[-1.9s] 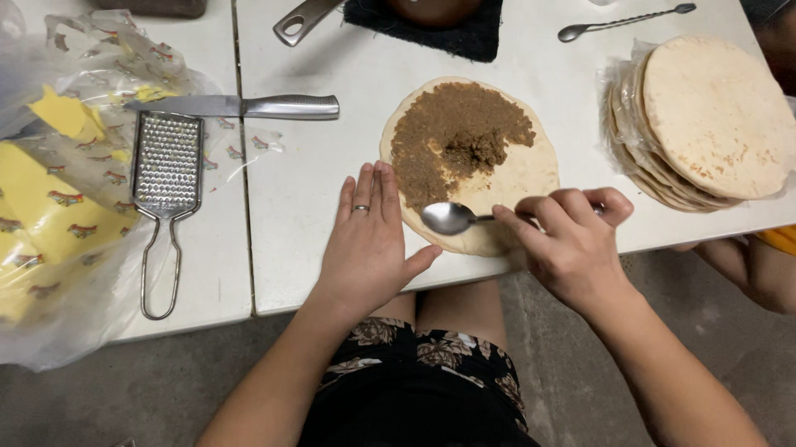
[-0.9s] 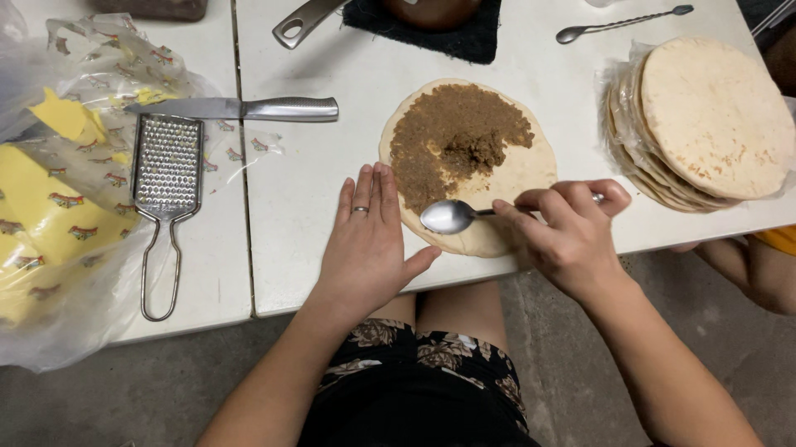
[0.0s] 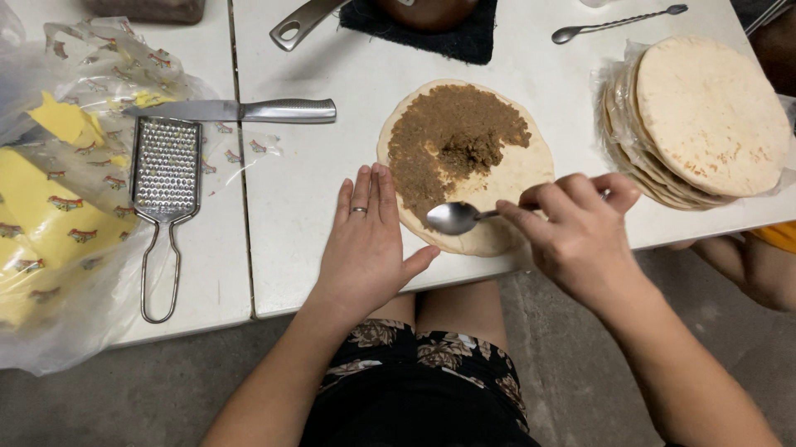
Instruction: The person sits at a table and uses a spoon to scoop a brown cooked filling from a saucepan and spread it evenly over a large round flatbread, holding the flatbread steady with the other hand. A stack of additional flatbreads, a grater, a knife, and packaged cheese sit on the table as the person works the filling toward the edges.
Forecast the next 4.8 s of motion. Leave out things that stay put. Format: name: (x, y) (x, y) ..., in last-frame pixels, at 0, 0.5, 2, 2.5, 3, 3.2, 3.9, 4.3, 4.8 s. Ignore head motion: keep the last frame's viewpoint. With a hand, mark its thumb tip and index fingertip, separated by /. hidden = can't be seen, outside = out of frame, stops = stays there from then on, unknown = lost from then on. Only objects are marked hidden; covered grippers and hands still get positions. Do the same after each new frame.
metal tablespoon: (488, 214) (481, 211) (482, 202) (495, 216) (504, 192) (482, 191) (487, 184) (464, 183) (462, 178)
right hand: (527, 216)/(503, 205) (511, 216)/(495, 203) (504, 204)/(498, 197) (515, 219)/(518, 213) (521, 191)/(517, 185) (510, 194)/(504, 187) (509, 187)/(502, 178) (488, 187)/(480, 172) (494, 184)/(481, 170)

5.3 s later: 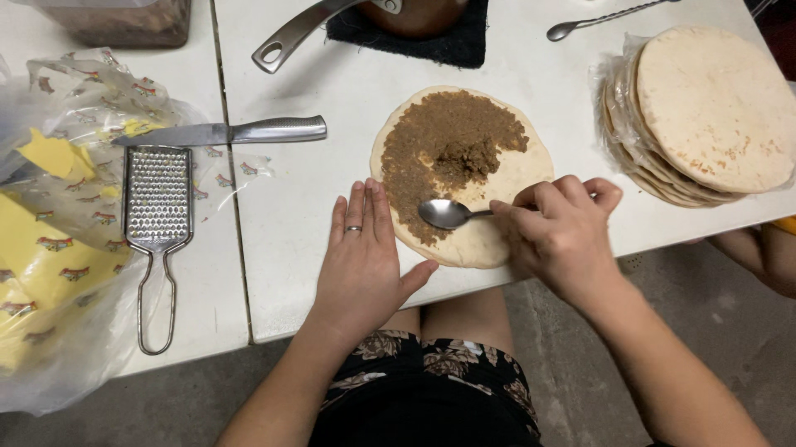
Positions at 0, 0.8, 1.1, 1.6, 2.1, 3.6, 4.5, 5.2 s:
metal tablespoon: (480, 212) (482, 207) (519, 208) (514, 213) (558, 153) (469, 216) (471, 203) (486, 207)
left hand: (436, 264)/(372, 187) (436, 266)/(371, 187) (437, 265)/(370, 188) (435, 266)/(370, 189) (418, 257)/(370, 190) (420, 256)/(362, 191) (416, 261)/(360, 197) (421, 264)/(363, 198)
right hand: (500, 209)/(502, 207) (508, 212)/(505, 204) (547, 209)/(538, 206) (536, 214)/(540, 214) (577, 164)/(571, 158) (492, 224)/(488, 212) (503, 203)/(484, 194) (518, 206)/(497, 199)

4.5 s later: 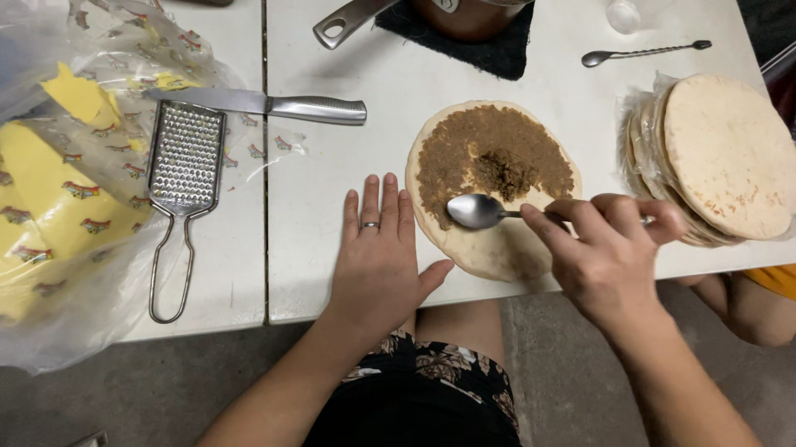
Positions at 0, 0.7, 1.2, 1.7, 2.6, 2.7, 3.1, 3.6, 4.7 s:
metal tablespoon: (511, 214) (524, 219) (526, 219) (530, 211) (534, 179) (546, 175) (545, 167) (521, 161) (552, 177)
left hand: (448, 263)/(400, 192) (451, 267)/(402, 194) (462, 261)/(413, 192) (466, 255)/(416, 190) (469, 248)/(420, 180) (470, 247)/(421, 178) (467, 252)/(419, 183) (473, 249)/(428, 179) (483, 255)/(427, 176)
right hand: (543, 218)/(526, 206) (556, 223)/(538, 213) (549, 228)/(548, 216) (557, 221)/(546, 203) (559, 186)/(552, 173) (573, 180)/(565, 167) (573, 177)/(557, 161) (559, 174)/(543, 158) (574, 191)/(564, 177)

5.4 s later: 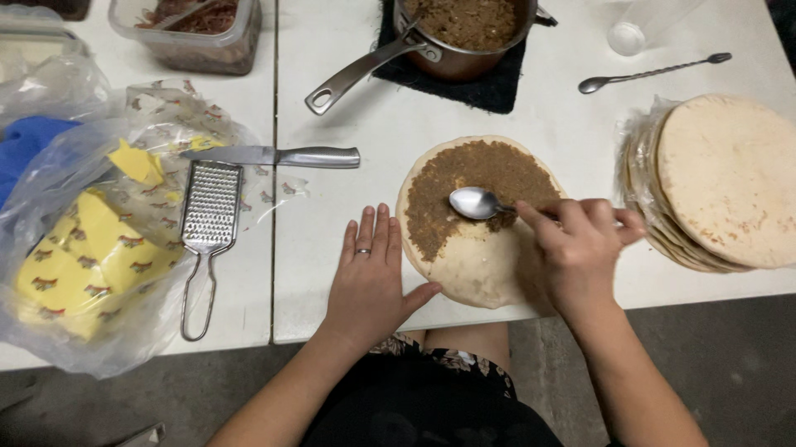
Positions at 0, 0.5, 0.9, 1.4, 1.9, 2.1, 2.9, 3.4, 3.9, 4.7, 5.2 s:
metal tablespoon: (509, 209) (551, 246) (549, 256) (534, 249) (512, 243) (530, 248) (540, 262) (520, 275) (548, 247) (516, 285) (521, 283)
left hand: (439, 286)/(389, 219) (440, 284)/(390, 218) (440, 289)/(390, 220) (438, 286)/(388, 219) (440, 285)/(390, 219) (441, 287)/(390, 219) (440, 290)/(388, 222) (434, 295)/(383, 230) (426, 303)/(378, 238) stops
right hand: (530, 217)/(519, 210) (582, 261)/(568, 250) (589, 275)/(569, 257) (566, 266)/(552, 250) (542, 263)/(529, 243) (563, 266)/(547, 249) (564, 275)/(555, 263) (546, 286)/(537, 276) (569, 266)/(558, 254) (541, 299)/(534, 288) (542, 292)/(538, 283)

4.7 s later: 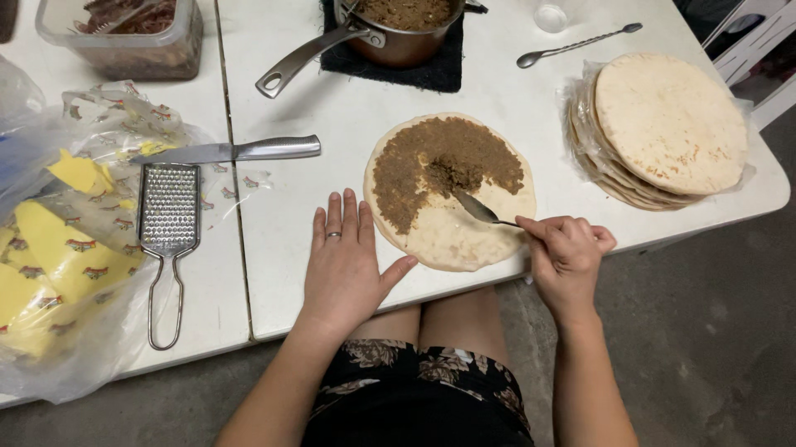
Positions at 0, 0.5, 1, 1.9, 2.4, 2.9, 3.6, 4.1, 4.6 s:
metal tablespoon: (504, 222) (507, 220) (503, 221) (502, 223) (502, 224) (496, 225) stops
left hand: (414, 257)/(358, 203) (417, 257)/(361, 204) (421, 251)/(365, 198) (421, 249)/(365, 196) (422, 248)/(365, 197) (421, 250)/(365, 198) (420, 248)/(365, 196) (417, 247)/(362, 192) (418, 237)/(363, 184)
right hand: (530, 234)/(521, 222) (529, 227)/(525, 217) (525, 218)/(524, 212) (523, 218)/(523, 212) (526, 220)/(521, 213) (521, 222)/(515, 216) (512, 225)/(503, 215) (583, 160)/(592, 129) (575, 79)/(612, 23)

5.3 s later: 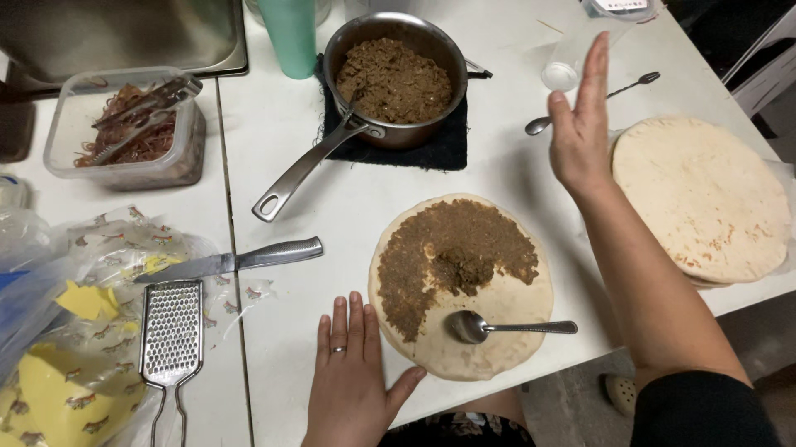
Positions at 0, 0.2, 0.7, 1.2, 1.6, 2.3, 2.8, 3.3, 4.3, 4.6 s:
metal tablespoon: (505, 328) (505, 328) (509, 331) (505, 331) (540, 299) (538, 250) (532, 302) (483, 326) (494, 342) (473, 345)
left hand: (422, 366)/(362, 306) (423, 367)/(364, 308) (428, 389)/(371, 326) (429, 403)/(369, 341) (427, 410)/(365, 346) (425, 410)/(365, 345) (422, 408)/(362, 345) (421, 410)/(359, 346) (417, 421)/(358, 356) (418, 423)/(359, 356)
right hand: (555, 93)/(605, 38) (563, 136)/(598, 78) (538, 367)/(540, 352) (529, 364)/(536, 359) (570, 341)/(578, 339) (566, 298)/(559, 286) (572, 345)/(547, 335) (488, 364)/(489, 358) (512, 396)/(499, 385) (496, 401)/(486, 392)

